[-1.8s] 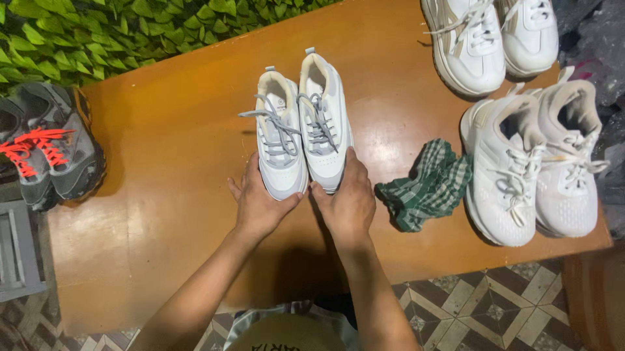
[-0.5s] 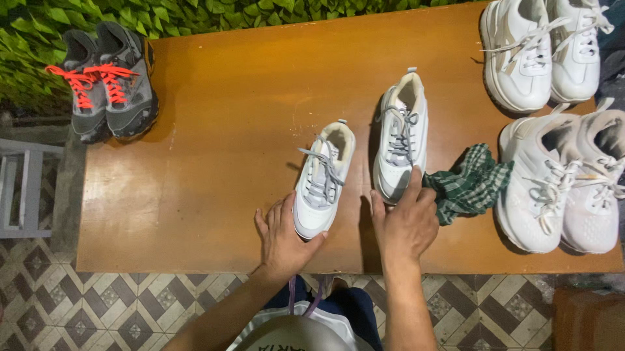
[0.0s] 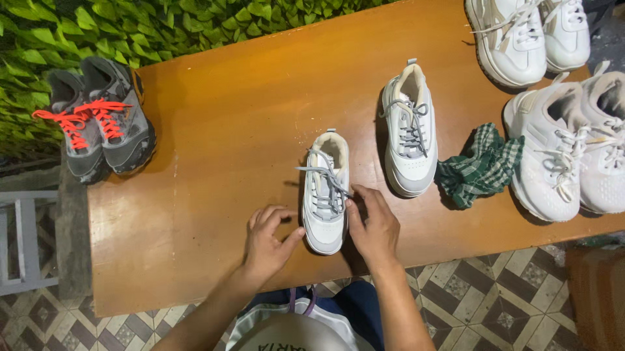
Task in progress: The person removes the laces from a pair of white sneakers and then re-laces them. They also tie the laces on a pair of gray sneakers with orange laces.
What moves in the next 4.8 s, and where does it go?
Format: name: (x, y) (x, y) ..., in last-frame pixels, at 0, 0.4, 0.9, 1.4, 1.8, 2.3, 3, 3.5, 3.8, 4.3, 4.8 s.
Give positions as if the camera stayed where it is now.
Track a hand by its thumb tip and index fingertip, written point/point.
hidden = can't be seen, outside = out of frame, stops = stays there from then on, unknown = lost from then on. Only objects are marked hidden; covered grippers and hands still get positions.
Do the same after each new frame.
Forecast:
white and gray sneaker: (325, 193) (318, 194) (316, 195) (316, 200) (321, 199) (318, 199) (319, 199) (312, 198) stops
gray shoelace: (325, 185) (320, 190) (319, 207) (315, 201) (320, 198) (320, 197) (316, 189) (311, 187) stops
left hand: (305, 231)/(295, 213) (314, 207)/(304, 192) (302, 204)/(307, 205) (297, 220)/(298, 218) (302, 202)/(301, 190) (313, 196)/(319, 180) (304, 180)/(302, 172) (306, 182)/(309, 185) (302, 193)/(312, 178) (309, 187)/(299, 184) (295, 176)/(291, 175)
right hand: (351, 201)/(355, 189) (337, 198)/(344, 185) (332, 299)/(335, 294) (353, 232)/(349, 226) (334, 205)/(348, 194) (343, 220)/(342, 192) (324, 200)/(346, 169) (314, 202)/(340, 171) (326, 194)/(333, 176) (318, 197)/(326, 179) (316, 195)/(329, 170)

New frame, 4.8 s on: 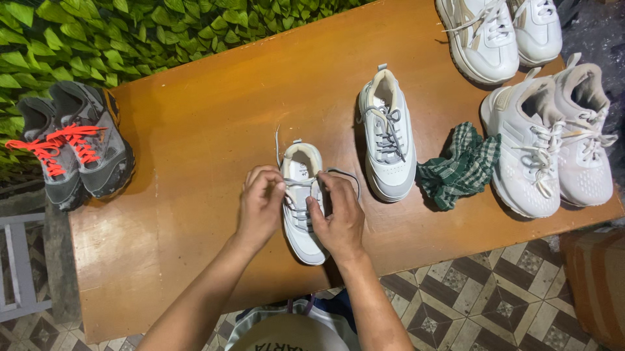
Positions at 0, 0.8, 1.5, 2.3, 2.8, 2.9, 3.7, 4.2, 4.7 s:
gray shoelace: (301, 192) (303, 187) (286, 185) (297, 195) (301, 197) (302, 196) (307, 200) stops
left hand: (286, 181)/(282, 181) (291, 192)/(286, 181) (208, 187)/(206, 173) (294, 211)/(288, 204) (291, 203)/(289, 187) (289, 202)/(287, 185) (303, 191)/(305, 178) (301, 186)/(300, 184) (302, 191)/(304, 184)
right hand: (308, 199)/(320, 174) (300, 219)/(325, 181) (302, 218)/(328, 180) (304, 218)/(306, 204) (308, 220)/(315, 199) (308, 219)/(315, 199) (326, 189)/(327, 188) (327, 187)/(329, 186) (333, 190)/(335, 183)

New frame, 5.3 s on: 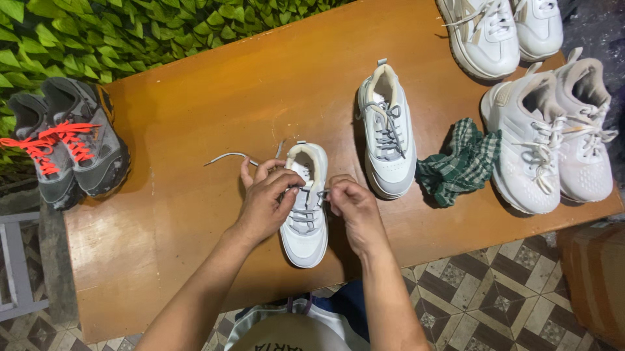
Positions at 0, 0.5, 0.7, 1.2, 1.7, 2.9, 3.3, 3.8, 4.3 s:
gray shoelace: (308, 205) (309, 206) (307, 208) (320, 200) (311, 199) (305, 209) (306, 209) (311, 209) (313, 221)
left hand: (298, 190)/(302, 185) (300, 194)/(305, 185) (298, 191)/(307, 180) (296, 191)/(301, 184) (294, 192)/(294, 176) (299, 233)/(296, 228) (301, 228)/(304, 220) (310, 221)/(309, 214) (317, 239)/(306, 223)
right hand: (331, 194)/(329, 200) (345, 199)/(334, 203) (342, 200)/(334, 200) (413, 205)/(404, 205) (373, 201)/(404, 158) (310, 224)/(328, 196) (307, 234)/(327, 194) (309, 234)/(329, 193) (310, 239)/(327, 197)

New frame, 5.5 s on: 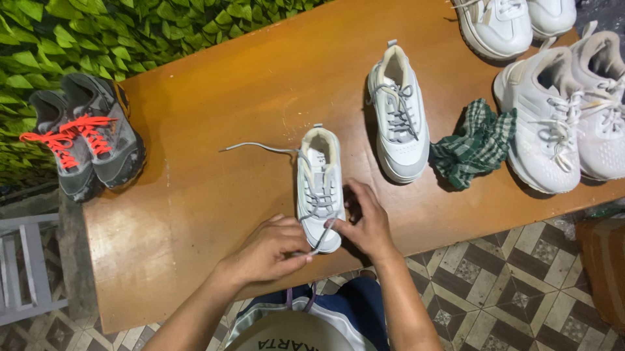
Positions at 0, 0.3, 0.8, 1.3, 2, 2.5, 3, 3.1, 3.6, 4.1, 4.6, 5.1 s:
gray shoelace: (320, 209) (325, 205) (320, 201) (314, 199) (316, 189) (314, 191) (314, 195) (318, 201) (316, 196) (315, 191) (318, 199) (318, 188)
left hand: (308, 260)/(304, 255) (320, 261)/(321, 250) (301, 207)/(298, 199) (304, 209)/(301, 195) (307, 225)/(304, 190) (310, 225)/(305, 191) (311, 229)/(305, 193) (311, 227)/(306, 193) (309, 224)/(304, 191) (304, 224)/(305, 190) (309, 223)/(304, 191) (299, 219)/(302, 191)
right hand: (329, 219)/(351, 175) (324, 238)/(325, 224) (402, 209)/(432, 181) (316, 208)/(317, 200) (316, 211)/(316, 196) (316, 214)/(315, 200) (317, 222)/(313, 207) (321, 230)/(316, 220) (313, 232)/(312, 221) (305, 206)/(317, 205) (305, 222)/(320, 219) (297, 207)/(314, 209)

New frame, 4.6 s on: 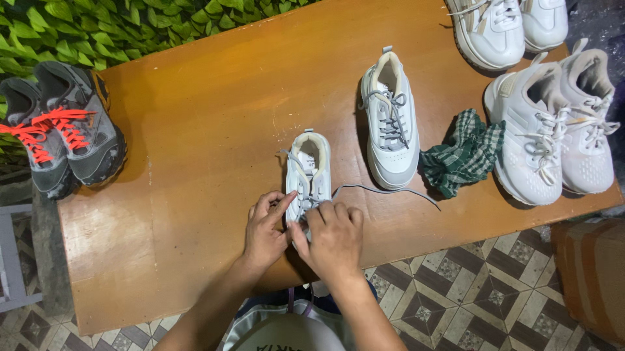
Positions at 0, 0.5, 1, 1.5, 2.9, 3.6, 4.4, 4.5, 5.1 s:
white and gray sneaker: (309, 192) (310, 191) (314, 190) (315, 191) (312, 190) (302, 179) (299, 185) (302, 185) (305, 186)
gray shoelace: (309, 202) (309, 191) (313, 192) (314, 199) (312, 203) (302, 186) (271, 169) (266, 166) (288, 197)
left hand: (299, 225)/(295, 193) (289, 220)/(293, 192) (300, 241)/(290, 190) (298, 233)/(290, 190) (265, 200)/(270, 191) (276, 165)/(274, 157) (249, 162)/(223, 109) (192, 138)/(180, 100) (298, 233)/(289, 215)
right hand: (294, 225)/(309, 223) (287, 209)/(304, 211) (301, 209)/(310, 209) (289, 231)/(301, 227) (323, 233)/(338, 217) (321, 205)/(331, 183) (309, 207)/(307, 171) (318, 200)/(314, 179) (298, 231)/(297, 224)

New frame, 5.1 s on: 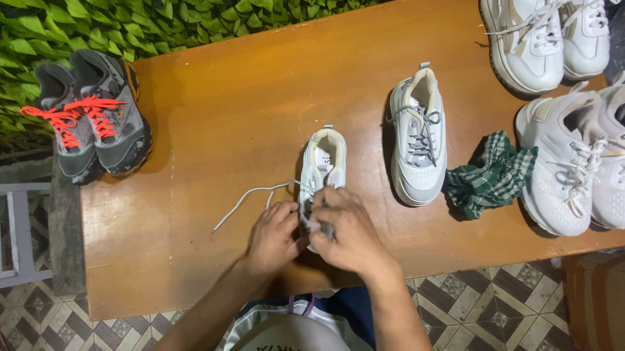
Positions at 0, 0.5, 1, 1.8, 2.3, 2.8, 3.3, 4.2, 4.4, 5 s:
white and gray sneaker: (322, 189) (320, 192) (318, 188) (318, 186) (317, 178) (317, 173) (306, 167) stops
gray shoelace: (308, 200) (322, 200) (324, 198) (318, 198) (322, 190) (315, 187) (306, 179) (308, 184) (305, 184) (305, 179)
left hand: (311, 235)/(304, 217) (314, 230)/(310, 215) (317, 214)/(318, 207) (303, 229)/(304, 222) (317, 204)/(316, 197) (309, 216)/(304, 196) (302, 203)/(300, 198) (311, 210)/(305, 201) (313, 210)/(308, 197) (310, 208)/(304, 195)
right hand: (315, 234)/(315, 227) (403, 178)/(414, 163) (314, 235)/(341, 194) (314, 250)/(341, 191) (315, 241)/(341, 177) (315, 235)/(341, 172) (298, 234)/(331, 169) (302, 240)/(333, 174) (301, 238)/(332, 174) (299, 233)/(333, 170)

